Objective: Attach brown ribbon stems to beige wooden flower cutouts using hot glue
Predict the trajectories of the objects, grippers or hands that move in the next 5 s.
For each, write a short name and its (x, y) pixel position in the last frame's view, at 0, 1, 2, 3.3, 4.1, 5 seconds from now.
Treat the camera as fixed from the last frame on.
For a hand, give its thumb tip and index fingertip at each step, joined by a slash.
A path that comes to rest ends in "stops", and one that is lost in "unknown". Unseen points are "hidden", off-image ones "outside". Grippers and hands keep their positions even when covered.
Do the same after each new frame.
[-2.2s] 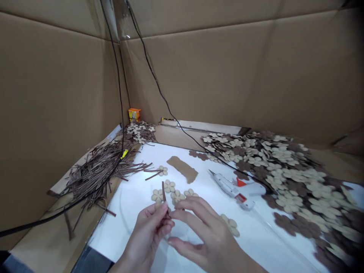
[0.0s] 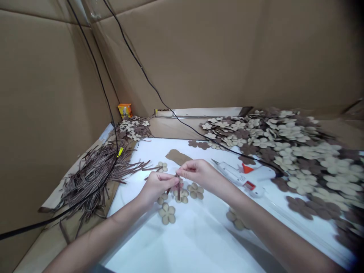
brown ribbon strip: (179, 190) (174, 210) (171, 203) (176, 191) (176, 196) (176, 199)
left hand: (182, 178)/(182, 187) (175, 189)/(179, 196) (170, 185)/(178, 192) (176, 193)/(171, 202) (176, 196)/(177, 208) (176, 198)/(174, 210)
right hand: (176, 170)/(178, 177) (169, 180)/(173, 191) (169, 181)/(173, 190) (188, 200)/(177, 192) (182, 192)/(184, 199) (185, 192)/(187, 203)

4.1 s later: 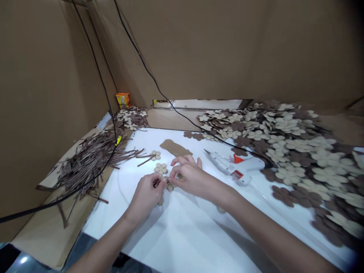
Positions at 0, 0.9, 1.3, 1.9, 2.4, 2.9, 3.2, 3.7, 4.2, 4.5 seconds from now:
left hand: (165, 180)/(165, 190) (165, 182)/(162, 192) (165, 182)/(163, 192) (166, 183)/(162, 192) (167, 183)/(162, 192) (168, 184)/(163, 191) (167, 184)/(165, 191) (166, 182)/(167, 190) (166, 183)/(164, 185) (169, 199)/(175, 189)
right hand: (171, 177)/(173, 183) (174, 177)/(175, 186) (177, 179)/(176, 187) (180, 180)/(181, 187) (182, 180)/(180, 187) (184, 184)/(177, 194) (183, 175)/(182, 184) (190, 191)/(173, 184) (187, 194)/(172, 184) (190, 197)/(172, 186)

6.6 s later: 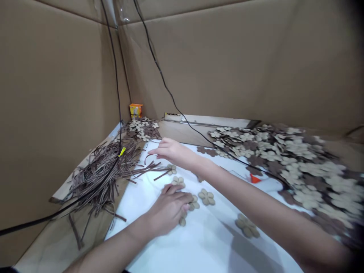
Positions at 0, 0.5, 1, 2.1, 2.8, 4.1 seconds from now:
brown ribbon strip: (147, 157) (242, 202) (232, 218) (189, 232) (189, 232) (210, 203)
left hand: (188, 206)/(197, 202) (189, 210)/(200, 201) (183, 205)/(195, 197) (178, 198)/(186, 193) (188, 214)/(193, 201) (187, 215)/(188, 210)
right hand: (157, 158)/(151, 157) (257, 193)/(236, 188) (258, 221)/(248, 223) (202, 222)/(194, 221) (203, 227)/(189, 216) (200, 186)/(194, 191)

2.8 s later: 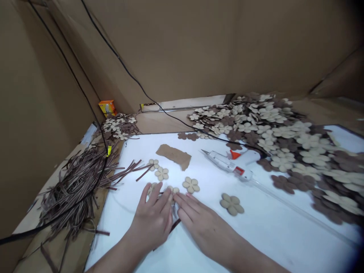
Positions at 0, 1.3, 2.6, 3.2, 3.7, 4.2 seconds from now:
brown ribbon strip: (175, 224) (184, 197) (176, 192) (169, 193) (170, 197) (191, 180)
left hand: (170, 208)/(175, 193) (171, 209)/(172, 203) (169, 208)/(174, 199) (170, 210)/(172, 206) (170, 209)/(173, 205) (167, 208)/(176, 195)
right hand: (188, 217)/(174, 209) (176, 178)/(174, 183) (170, 187)/(169, 190) (165, 191)/(168, 194) (164, 189)/(166, 186) (183, 168)/(184, 172)

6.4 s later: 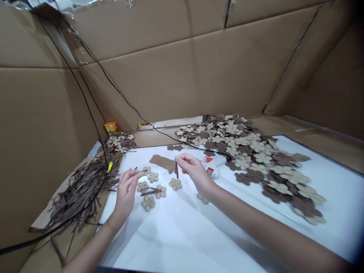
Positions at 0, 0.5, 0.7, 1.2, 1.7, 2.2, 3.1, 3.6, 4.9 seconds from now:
brown ribbon strip: (177, 169) (173, 185) (172, 191) (176, 186) (176, 190) (178, 191) (178, 194) (176, 194) (170, 200)
left hand: (137, 176)/(145, 174) (174, 176)/(175, 185) (174, 179)/(175, 188) (177, 179)/(177, 186) (176, 180)/(177, 189) (178, 181)/(179, 190) (177, 181)/(179, 190) (176, 181)/(177, 190) (177, 188)/(173, 198)
right hand: (176, 158)/(177, 164) (172, 169)/(173, 177) (172, 173)/(175, 181) (174, 174)/(176, 180) (174, 173)/(177, 182) (176, 178)/(177, 184) (177, 176)/(177, 184) (176, 176)/(175, 185) (178, 186)/(178, 190)

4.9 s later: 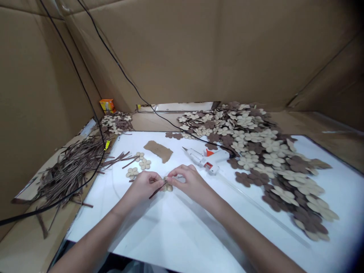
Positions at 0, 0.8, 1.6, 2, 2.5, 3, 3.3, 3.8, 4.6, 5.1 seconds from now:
brown ribbon strip: (158, 190) (161, 184) (161, 185) (163, 185) (164, 185) (164, 184) (164, 183) (158, 190) (160, 184) (160, 184)
left hand: (167, 180)/(162, 189) (163, 181)/(162, 190) (163, 182)/(162, 190) (162, 183)/(161, 191) (161, 184)/(161, 190) (162, 184)/(162, 189) (162, 183)/(163, 188) (162, 183)/(160, 190) (160, 198)/(169, 190) (155, 197)/(160, 193)
right hand: (169, 178)/(168, 181) (170, 180)/(170, 186) (170, 182)/(171, 188) (171, 183)/(171, 189) (172, 184)/(173, 188) (171, 183)/(173, 184) (170, 182)/(171, 183) (166, 176)/(168, 176) (167, 179)/(169, 175) (165, 180)/(166, 177)

